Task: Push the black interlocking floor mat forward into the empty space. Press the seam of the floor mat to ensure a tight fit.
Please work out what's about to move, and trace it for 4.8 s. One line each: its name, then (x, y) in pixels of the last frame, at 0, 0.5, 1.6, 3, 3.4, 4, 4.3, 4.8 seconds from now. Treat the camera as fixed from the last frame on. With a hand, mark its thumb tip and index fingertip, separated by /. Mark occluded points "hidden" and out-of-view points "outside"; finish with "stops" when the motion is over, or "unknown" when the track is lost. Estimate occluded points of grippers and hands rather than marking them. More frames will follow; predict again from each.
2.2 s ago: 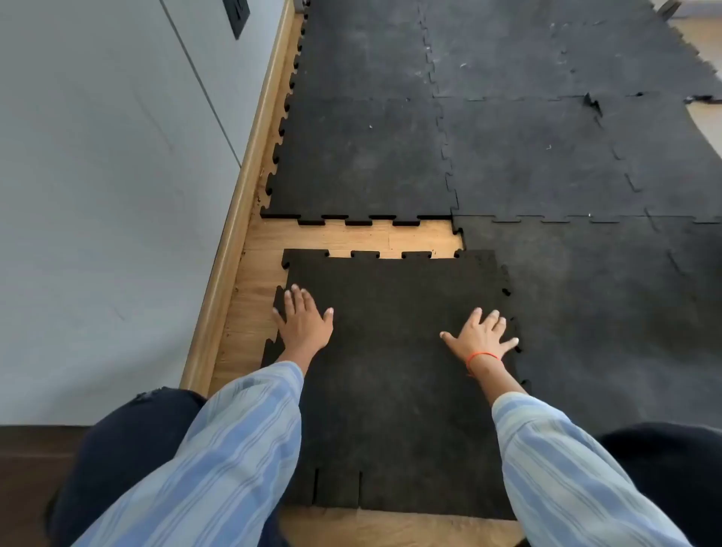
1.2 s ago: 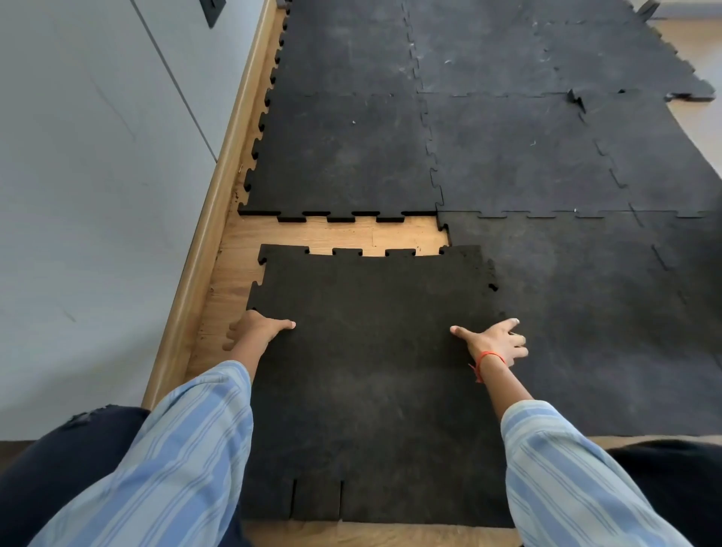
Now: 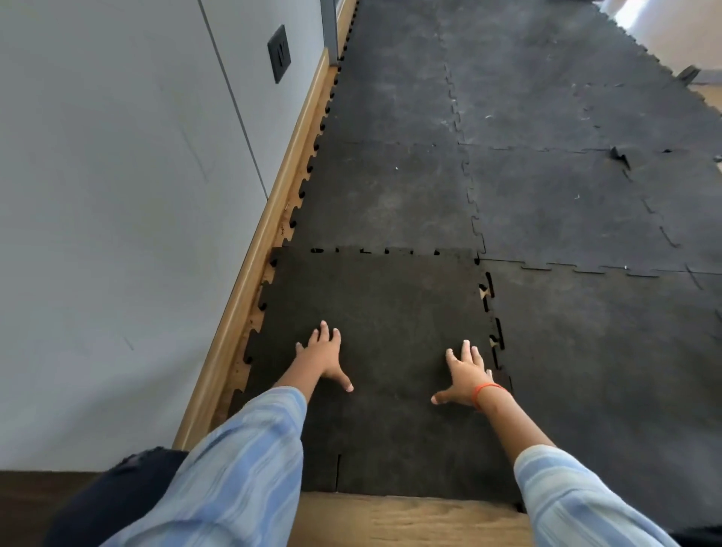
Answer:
black interlocking floor mat: (375, 363) (369, 360) (382, 357) (380, 348) stops
left hand: (350, 387)/(335, 327) (363, 407)/(355, 342) (396, 374)/(374, 358) (369, 293)/(340, 244) (371, 295)/(345, 246) (375, 298)/(366, 252) (370, 291)/(328, 250) (371, 289)/(336, 248)
right hand: (430, 400)/(450, 348) (430, 450)/(431, 370) (434, 353)/(426, 326) (440, 302)/(461, 253) (443, 304)/(466, 256) (429, 309)/(439, 261) (411, 316)/(409, 259) (411, 314)/(408, 256)

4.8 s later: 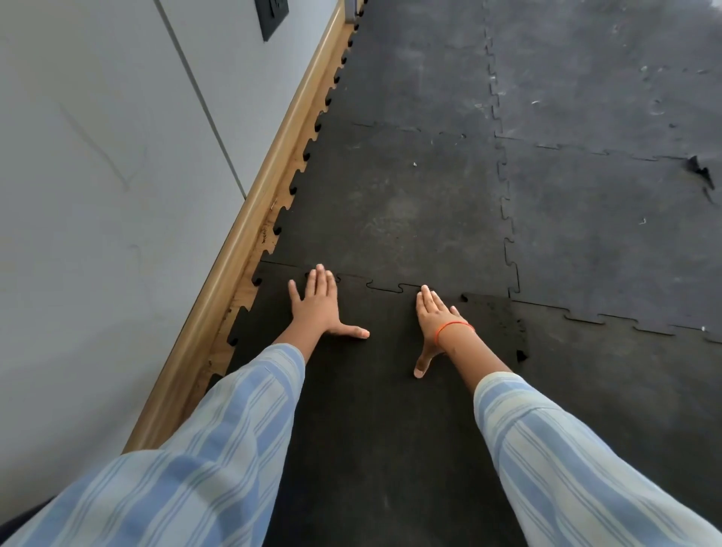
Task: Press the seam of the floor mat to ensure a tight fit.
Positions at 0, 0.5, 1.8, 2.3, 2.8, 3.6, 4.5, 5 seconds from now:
black interlocking floor mat: (370, 414) (366, 414) (369, 423) (367, 417) (362, 433) (357, 428) (347, 412) (350, 405)
left hand: (367, 331)/(327, 269) (426, 349)/(419, 297) (442, 362)/(432, 314) (442, 359)/(434, 312) (483, 402)/(450, 333) (511, 448)/(480, 346) (517, 541)/(514, 412) (519, 545)/(517, 413)
right hand: (416, 372)/(419, 290) (449, 372)/(487, 304) (481, 373)/(517, 348) (485, 357)/(518, 331) (527, 426)/(555, 407) (524, 482)/(570, 425) outside/(568, 482) outside/(562, 508)

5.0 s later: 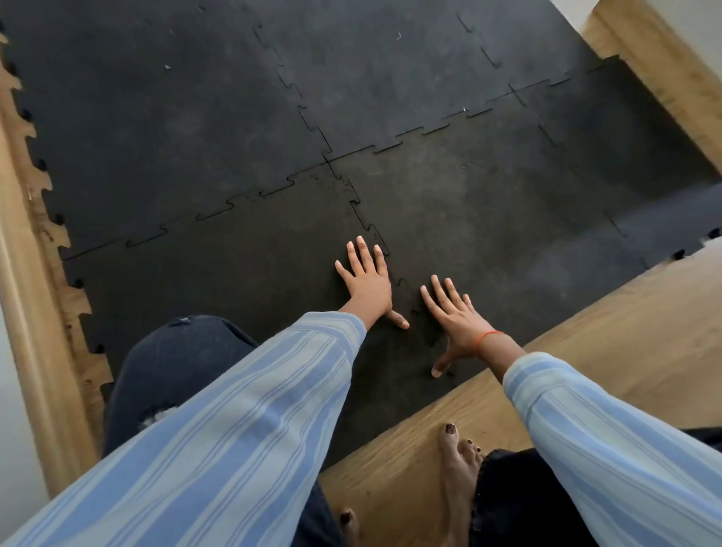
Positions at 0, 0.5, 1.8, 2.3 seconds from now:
black interlocking floor mat: (246, 324) (249, 326) (268, 334) (269, 323)
left hand: (407, 325)/(370, 246) (401, 284)/(376, 238) (328, 240)/(312, 205) (300, 245)/(258, 197)
right hand: (434, 376)/(423, 286) (412, 356)/(422, 302) (345, 235)/(355, 205) (320, 231)/(319, 178)

